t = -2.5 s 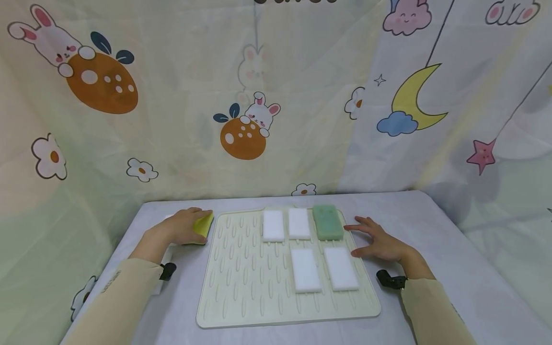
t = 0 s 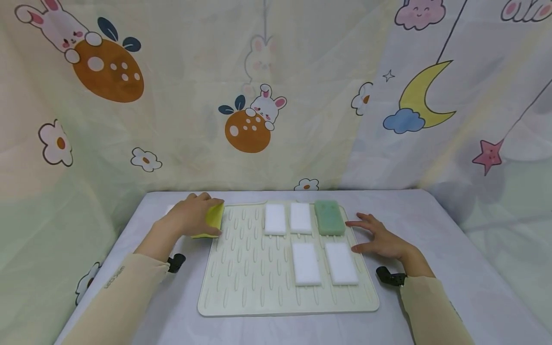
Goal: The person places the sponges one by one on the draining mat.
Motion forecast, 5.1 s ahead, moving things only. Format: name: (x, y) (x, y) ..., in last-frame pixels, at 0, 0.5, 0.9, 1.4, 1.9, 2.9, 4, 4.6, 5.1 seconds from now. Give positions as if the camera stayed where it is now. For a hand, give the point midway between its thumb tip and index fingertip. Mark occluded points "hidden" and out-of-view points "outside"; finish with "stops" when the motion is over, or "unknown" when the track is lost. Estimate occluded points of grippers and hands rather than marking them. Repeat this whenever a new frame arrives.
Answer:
yellow sponge: (212, 219) (219, 223) (227, 229) (237, 235) (249, 243) (271, 259) (276, 259) stops
left hand: (222, 219) (230, 223) (239, 228) (249, 236) (261, 242) (282, 258) (288, 261) stops

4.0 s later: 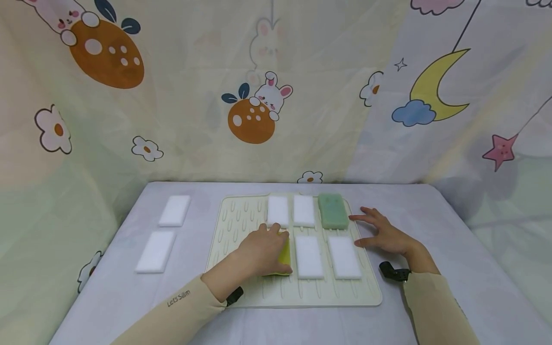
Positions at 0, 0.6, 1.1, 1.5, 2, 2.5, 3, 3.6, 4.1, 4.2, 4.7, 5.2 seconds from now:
left hand: (290, 255) (291, 255) (292, 255) (284, 251) (258, 241) (233, 235) (210, 236) (185, 239) (170, 248) (169, 250) (168, 254) (168, 254)

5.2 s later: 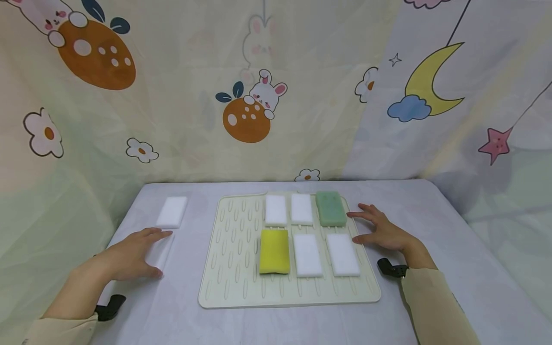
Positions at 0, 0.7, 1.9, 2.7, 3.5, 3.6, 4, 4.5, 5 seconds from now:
white sponge: (155, 252) (157, 252) (158, 251) (167, 245) (195, 243) (197, 243) (211, 244) (226, 244) (235, 245)
left hand: (166, 256) (167, 255) (168, 256) (179, 248) (205, 245) (208, 245) (223, 246) (238, 246) (247, 247)

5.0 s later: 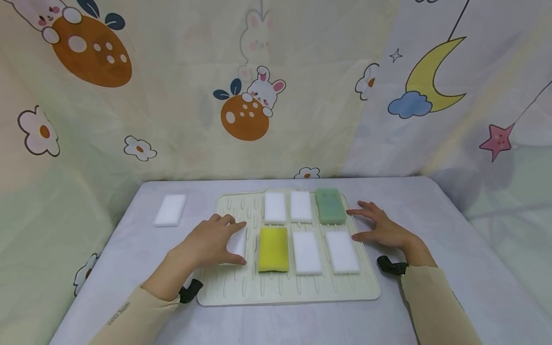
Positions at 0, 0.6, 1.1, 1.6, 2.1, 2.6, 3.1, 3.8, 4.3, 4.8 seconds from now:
left hand: (246, 245) (248, 247) (249, 249) (249, 248) (249, 248) (249, 247) (244, 243) (212, 221) (197, 214) (185, 212)

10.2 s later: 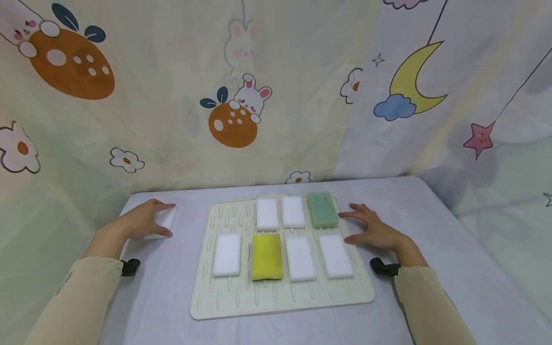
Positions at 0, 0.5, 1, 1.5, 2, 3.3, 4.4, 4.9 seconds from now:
white sponge: (162, 220) (162, 220) (168, 219) (180, 217) (193, 215) (226, 214) (232, 215) (233, 215)
left hand: (174, 221) (174, 219) (180, 218) (193, 216) (205, 214) (236, 214) (241, 215) (242, 216)

